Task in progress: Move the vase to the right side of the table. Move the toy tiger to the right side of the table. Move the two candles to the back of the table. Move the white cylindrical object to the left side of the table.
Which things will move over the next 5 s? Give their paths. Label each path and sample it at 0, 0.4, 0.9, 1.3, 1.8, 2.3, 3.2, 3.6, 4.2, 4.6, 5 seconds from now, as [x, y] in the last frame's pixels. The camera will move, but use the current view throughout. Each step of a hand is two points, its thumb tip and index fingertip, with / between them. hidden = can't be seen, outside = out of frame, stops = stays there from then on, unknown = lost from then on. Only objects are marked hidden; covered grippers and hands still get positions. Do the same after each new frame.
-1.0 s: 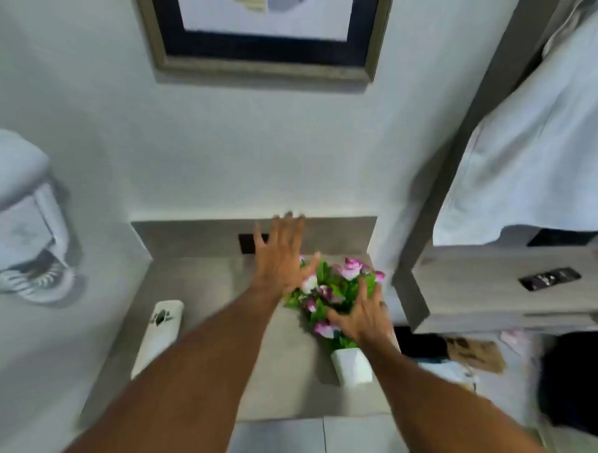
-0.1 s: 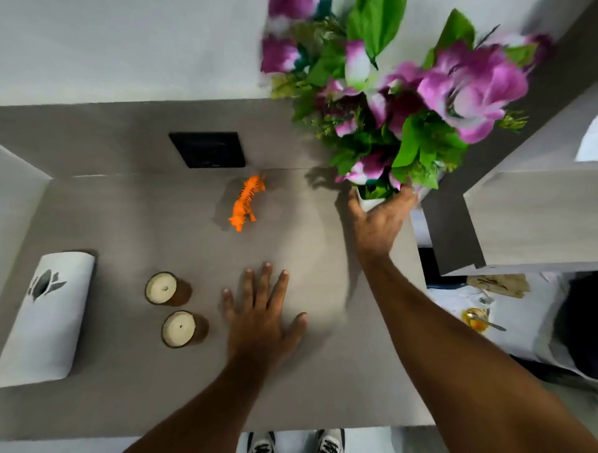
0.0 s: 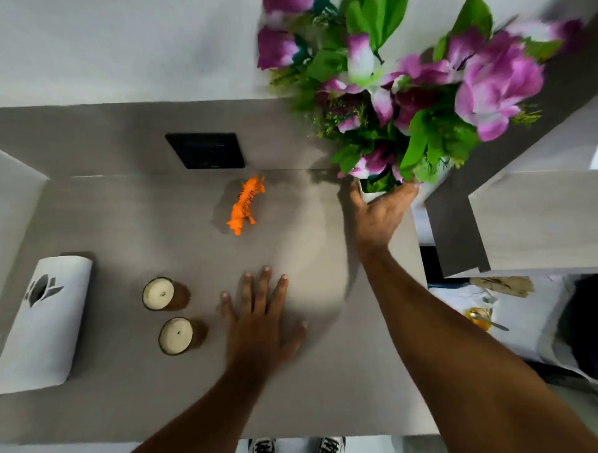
white vase with pink flowers: [397, 112] [408, 120] [395, 130] stops
orange toy tiger: [245, 204] [245, 204] [245, 204] [263, 188] [336, 186] [333, 193] stops
candle in gold glass: [164, 294] [164, 294] [164, 294] [164, 294] [164, 294] [164, 294] [253, 181] [248, 184] stops
candle in gold glass: [182, 335] [182, 335] [182, 335] [182, 335] [182, 335] [182, 335] [170, 188] stops
white cylindrical air freshener: [45, 323] [45, 323] [45, 323] [45, 323] [45, 323] [45, 323] [45, 323] [58, 316] outside outside [20, 201]
left hand: [301, 324]/[282, 280] [300, 318]/[282, 274] [283, 355]/[264, 307] [279, 352]/[261, 304] [284, 352]/[266, 303] [212, 346]/[153, 344] [191, 199]/[149, 183] [84, 307]/[24, 284] [60, 222]/outside [65, 205]/outside [195, 277]/[183, 263]
right hand: [351, 184]/[399, 179] [346, 184]/[403, 182] [276, 254]/[296, 224] [259, 217]/[258, 188] [326, 222]/[324, 188] [184, 313]/[169, 254] [237, 192]/[261, 163] [137, 313]/[133, 268] [125, 305]/[138, 252] [119, 304]/[134, 251] [262, 264]/[267, 249]

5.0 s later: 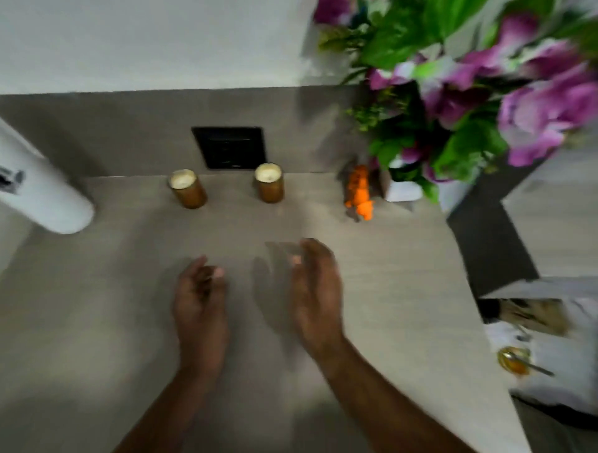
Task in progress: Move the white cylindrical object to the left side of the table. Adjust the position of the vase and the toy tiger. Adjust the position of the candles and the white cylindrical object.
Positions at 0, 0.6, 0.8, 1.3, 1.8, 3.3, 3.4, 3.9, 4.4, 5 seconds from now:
white vase with pink flowers: [435, 112] [453, 131] [458, 131] [463, 138] [456, 143] [455, 149] [455, 149] [455, 149] hidden hidden
candle in gold glass: [269, 182] [269, 182] [269, 182] [269, 182] [269, 182] [269, 182] [279, 182] [284, 167] stops
candle in gold glass: [187, 188] [187, 188] [187, 188] [187, 188] [187, 188] [187, 188] [198, 185] [203, 167] [206, 173] [206, 173]
white cylindrical air freshener: [37, 190] [37, 190] [37, 190] [37, 190] [37, 190] [37, 190] [37, 190] [37, 190] [37, 190] [35, 151]
left hand: [218, 272]/[206, 257] [393, 189]/[387, 182] [400, 175]/[406, 176] [418, 174]/[418, 181] [414, 175]/[413, 178] [220, 210]/[179, 199] [215, 199]/[177, 185] [214, 182]/[191, 169] [113, 223]/[43, 226] [99, 182]/[47, 188]
right hand: [295, 256]/[300, 242] [458, 184]/[441, 181] [461, 181]/[443, 180] [478, 181]/[465, 185] [475, 178]/[459, 183] [264, 217]/[287, 184] [264, 198]/[291, 172] [275, 177]/[296, 162] [148, 275]/[171, 226] [143, 270]/[169, 222]

